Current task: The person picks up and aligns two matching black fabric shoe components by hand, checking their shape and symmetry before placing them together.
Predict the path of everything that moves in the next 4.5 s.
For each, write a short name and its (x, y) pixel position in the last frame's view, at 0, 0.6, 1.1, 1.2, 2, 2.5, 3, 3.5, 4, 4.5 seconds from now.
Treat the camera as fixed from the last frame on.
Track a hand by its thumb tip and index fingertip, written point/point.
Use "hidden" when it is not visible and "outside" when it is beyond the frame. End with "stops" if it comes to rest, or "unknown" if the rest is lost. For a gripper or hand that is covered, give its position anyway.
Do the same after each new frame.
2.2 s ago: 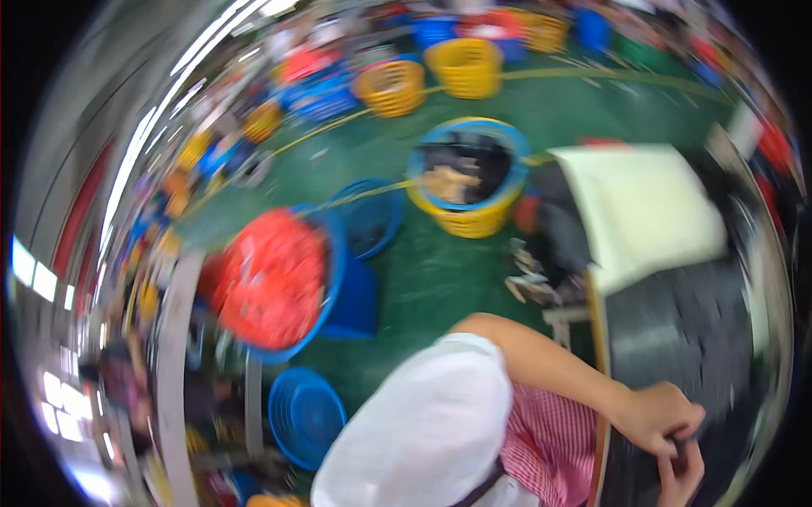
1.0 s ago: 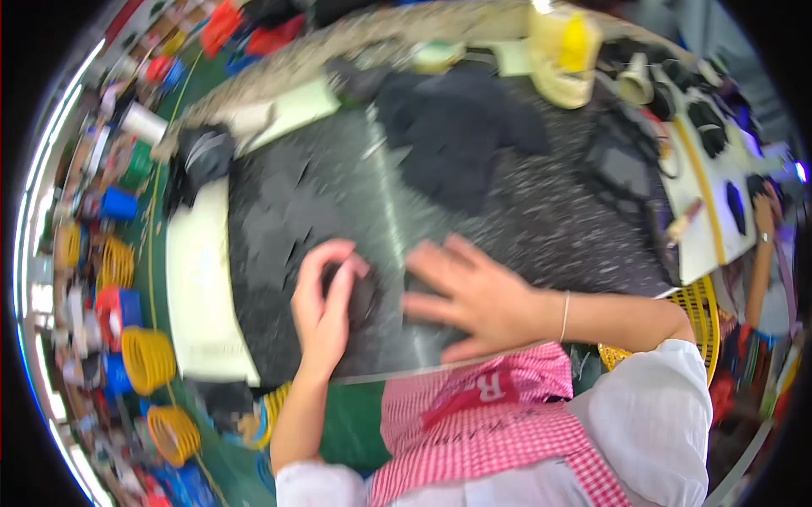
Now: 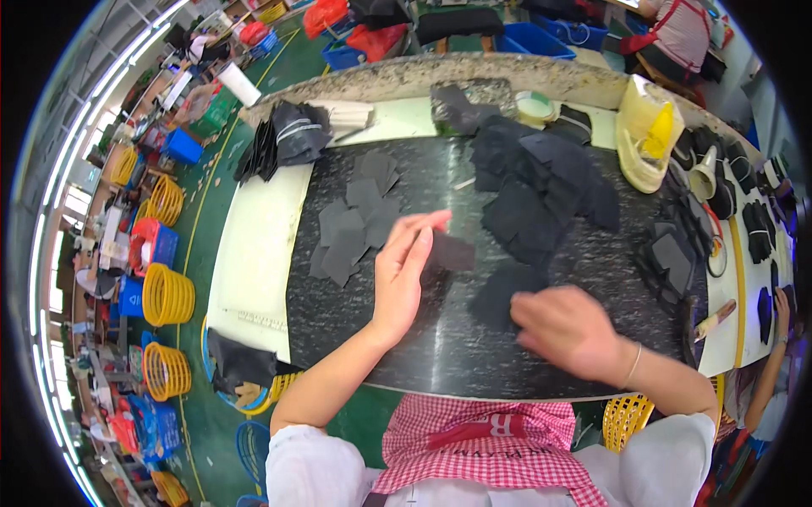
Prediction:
grey notched fabric piece: (448, 252) (498, 320) (508, 314) (510, 323) hidden hidden hidden hidden hidden hidden
black fabric shoe piece: (504, 295) (514, 294) (517, 288) (522, 288) hidden hidden hidden hidden hidden hidden
black fabric shoe piece: (520, 223) (520, 223) (520, 223) (520, 223) (493, 329) (491, 317) stops
left hand: (429, 230)/(447, 215) (475, 327)/(480, 267) (488, 315)/(506, 263) (488, 318)/(514, 270) (506, 267)/(517, 233) (369, 242)/(364, 220) (399, 187)/(398, 183) (398, 201)/(392, 198) (386, 211)/(381, 206) (386, 194)/(379, 190)
right hand: (527, 324)/(521, 297) (517, 332)/(505, 340) (519, 326)/(520, 293) (518, 326)/(518, 295) (537, 346)/(524, 322) (396, 220)/(385, 206) (387, 181)/(383, 180) (386, 188)/(383, 183) (390, 183)/(389, 177) (381, 179)/(387, 174)

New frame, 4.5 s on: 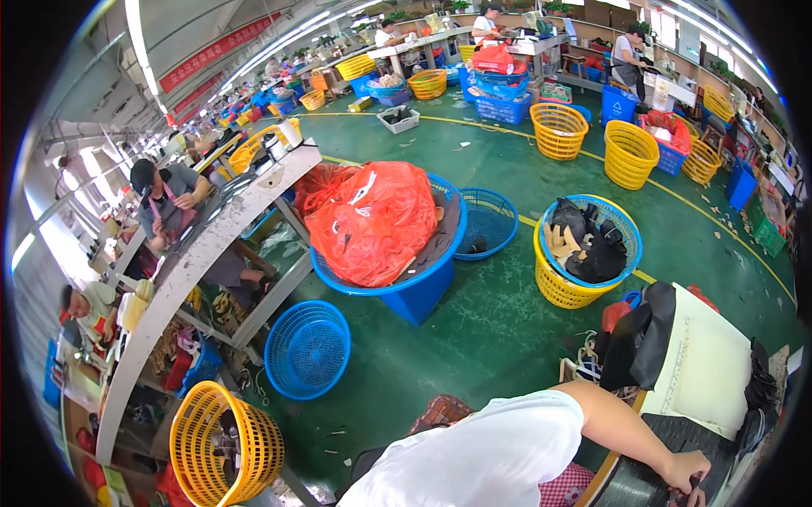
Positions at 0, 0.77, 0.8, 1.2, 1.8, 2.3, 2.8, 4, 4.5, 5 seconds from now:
left hand: (683, 495)/(688, 488) (641, 505)/outside (644, 503)/(656, 504) (564, 497)/(581, 495) outside outside outside (668, 489)/(673, 489) (691, 470)/(698, 464) outside
right hand: (693, 494)/(691, 491) outside/(652, 503) outside/(658, 502) outside outside outside outside (678, 502)/(695, 487) (691, 499)/(703, 488) outside

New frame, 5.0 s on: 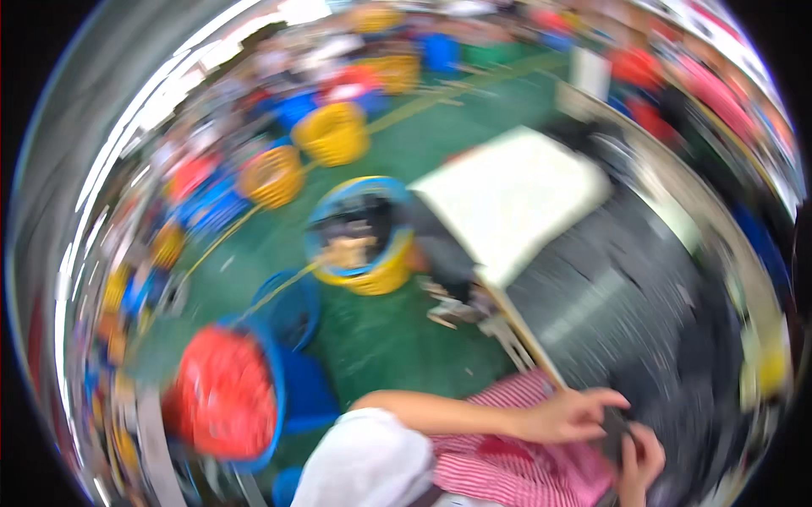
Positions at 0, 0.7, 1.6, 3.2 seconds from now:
black fabric shoe piece: hidden (642, 382) (722, 443) hidden
grey notched fabric piece: (615, 435) (624, 398) (708, 467) hidden
left hand: (593, 432)/(618, 404) (610, 385)/(636, 353) (589, 369)/(585, 368) (674, 300)/(684, 285)
right hand: (619, 439)/(631, 421) (631, 408)/(637, 400) (695, 466)/(722, 442) (655, 384)/(662, 363)

